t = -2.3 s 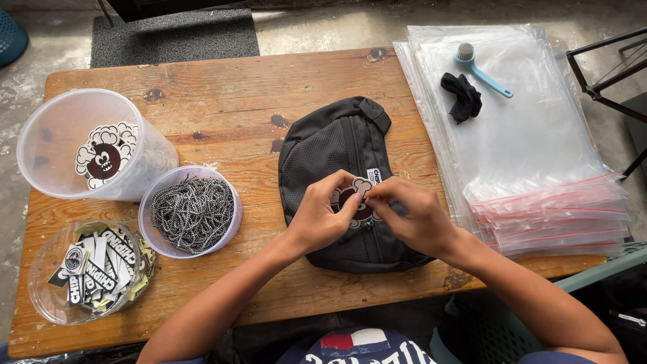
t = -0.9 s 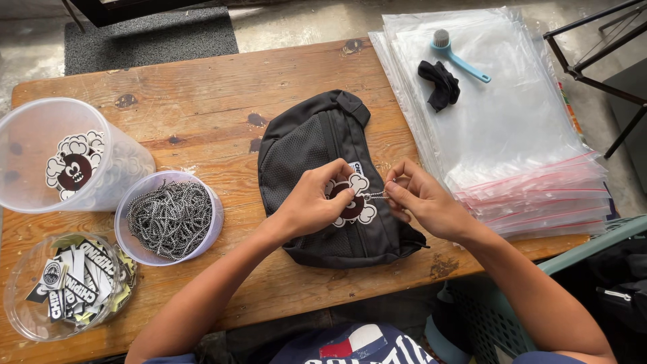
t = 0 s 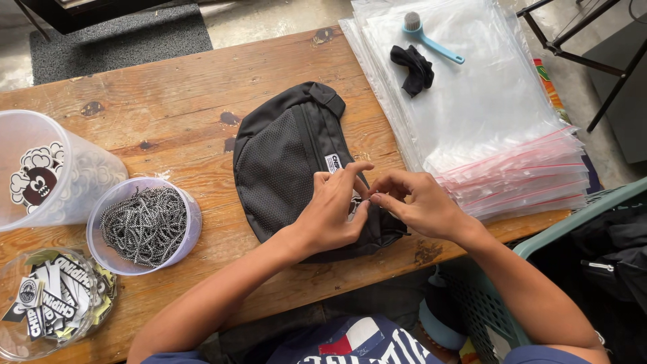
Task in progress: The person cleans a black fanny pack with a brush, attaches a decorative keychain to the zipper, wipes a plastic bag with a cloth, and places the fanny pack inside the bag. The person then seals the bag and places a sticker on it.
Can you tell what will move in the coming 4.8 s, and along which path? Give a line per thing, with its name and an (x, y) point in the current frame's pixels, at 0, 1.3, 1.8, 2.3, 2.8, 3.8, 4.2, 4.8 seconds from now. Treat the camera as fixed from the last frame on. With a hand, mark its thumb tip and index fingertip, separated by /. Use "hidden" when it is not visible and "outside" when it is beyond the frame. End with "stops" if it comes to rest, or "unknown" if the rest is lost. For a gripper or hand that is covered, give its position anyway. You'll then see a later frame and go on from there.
skull and crossbones keychain tag: (355, 201) (353, 198) (351, 197) (334, 197) (333, 195) (332, 188) stops
left hand: (362, 208)/(374, 165) (366, 197)/(374, 179) (378, 203)/(379, 183) (379, 203)/(384, 202) (377, 206)/(378, 213) (373, 205)/(375, 208) stops
right hand: (374, 195)/(370, 192) (385, 194)/(379, 189) (391, 191)/(387, 189) (390, 223)/(394, 218) (386, 244)/(391, 235) (394, 206)/(391, 205) stops

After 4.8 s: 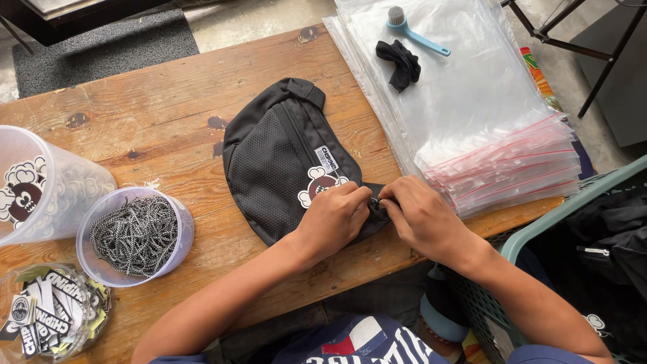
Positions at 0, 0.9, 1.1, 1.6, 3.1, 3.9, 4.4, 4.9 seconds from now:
skull and crossbones keychain tag: (322, 187) (323, 186) (322, 186) (319, 185) (319, 183) (349, 195) (357, 198) (358, 195)
left hand: (363, 203)/(363, 206) (359, 203)/(366, 206) (360, 203)/(366, 207) (367, 202)/(370, 203) (375, 197)/(373, 196) (350, 191)/(344, 189) (354, 199)/(374, 191) (358, 193)/(375, 186)
right hand: (385, 200)/(383, 200) (385, 199)/(381, 199) (384, 200)/(381, 198) (382, 199)/(379, 197) (383, 206)/(390, 211) (389, 187)/(387, 193) (380, 175)/(379, 182) (380, 176)/(377, 162)

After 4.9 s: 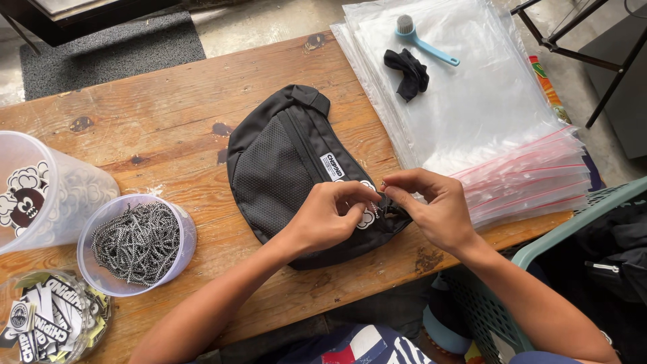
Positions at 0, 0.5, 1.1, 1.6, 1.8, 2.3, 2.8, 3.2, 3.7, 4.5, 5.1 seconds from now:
left hand: (363, 205)/(381, 198) (368, 200)/(374, 198) (369, 197)/(371, 198) (368, 200)/(371, 202) (370, 201)/(370, 198) (373, 196)/(373, 200) (372, 198)/(383, 195) (370, 194)/(371, 199) (364, 198)/(366, 204) (370, 203)/(373, 204) (369, 201)/(372, 205)
right hand: (387, 188)/(384, 175) (378, 191)/(374, 183) (378, 196)/(370, 192) (379, 197)/(371, 195) (378, 195)/(373, 194) (382, 196)/(384, 199) (378, 195)/(380, 198) (377, 198)/(379, 199) (383, 197)/(386, 200) (381, 197)/(377, 206) (379, 203)/(378, 205)

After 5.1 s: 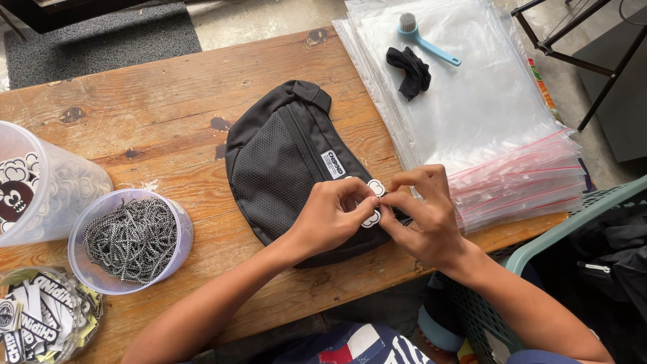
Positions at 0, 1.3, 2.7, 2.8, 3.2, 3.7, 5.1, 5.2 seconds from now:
left hand: (373, 200)/(376, 204) (374, 195)/(376, 199) (375, 187)/(377, 188) (375, 187)/(377, 188) (371, 194)/(374, 192) (376, 189)/(380, 188) (370, 197)/(372, 198) (373, 196)/(373, 195)
right hand: (384, 202)/(383, 204) (382, 196)/(383, 200) (386, 188)/(385, 187) (385, 188)/(385, 188) (389, 192)/(386, 194) (390, 191)/(388, 191) (387, 198)/(377, 199) (387, 193)/(380, 193)

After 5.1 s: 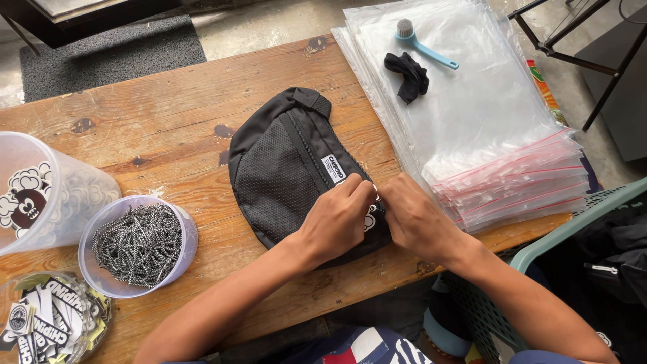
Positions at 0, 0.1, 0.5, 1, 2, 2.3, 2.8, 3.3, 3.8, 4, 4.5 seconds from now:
black fanny pack: (298, 175) (298, 175) (298, 175) (298, 175) (510, 215) outside (570, 339) (533, 309) stops
skull and crossbones keychain tag: (369, 212) (368, 214) (346, 208) (335, 198) (434, 218) (591, 311) (532, 308) (517, 303) stops
black cloth: (409, 77) (409, 77) (409, 77) (409, 77) (409, 77) (409, 77) (409, 77) (409, 77) (397, 76) (417, 70) (429, 87)
light blue brush: (424, 50) (424, 50) (424, 50) (424, 50) (424, 50) (424, 50) (424, 50) (424, 50) (424, 50) (407, 42) (418, 65)
clear plastic zip bag: hidden hidden hidden hidden hidden hidden hidden hidden (467, 106) (464, 108) (464, 130)
left hand: (369, 199)/(371, 200) (371, 198)/(371, 197) (358, 200)/(359, 185) (367, 288)/(363, 235) (390, 227)/(398, 203) (592, 297)/(609, 276) (530, 297)/(541, 286) (453, 185)/(466, 174) (418, 176)/(438, 172) (429, 171)/(434, 175) (387, 194)/(385, 199)
right hand: (385, 200)/(376, 201) (385, 195)/(378, 194) (361, 218)/(355, 182) (302, 159)/(315, 141) (626, 217)/outside outside outside (526, 173)/(533, 171) (392, 82)/(405, 58) (424, 66)/(431, 57) (437, 83)/(441, 66)

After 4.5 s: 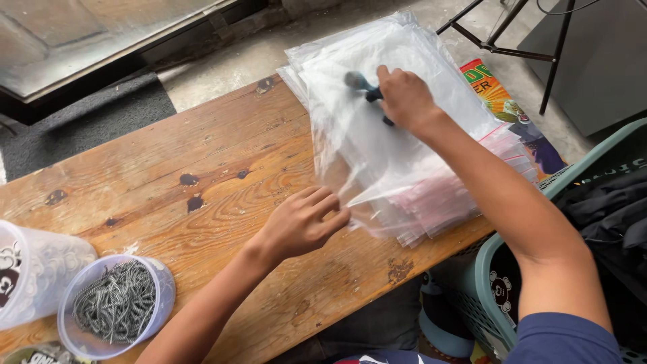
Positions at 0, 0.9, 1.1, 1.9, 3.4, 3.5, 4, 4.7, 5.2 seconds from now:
black cloth: (380, 102) (278, 201) (264, 213) (233, 250) (224, 118) (222, 163) (268, 105) (291, 147) (321, 184)
light blue brush: (364, 85) (382, 101) stops
clear plastic zip bag: (399, 142) (254, 187) (244, 196) (253, 193) (263, 209) (262, 208) (257, 212) stops
left hand: (343, 210)/(342, 214) (257, 290)/(258, 274) (216, 254)/(232, 240) (238, 270)/(204, 227) (239, 287)/(227, 246) (238, 288)/(226, 246) (249, 281)/(227, 252) (255, 282)/(234, 263) (253, 281)/(239, 261)
right hand: (386, 98)/(385, 82) (287, 197)/(274, 184) (274, 209)/(260, 200) (249, 251)/(236, 246) (241, 121)/(232, 112) (243, 167)/(235, 160) (290, 110)/(280, 97) (313, 150)/(306, 141) (341, 193)/(334, 184)

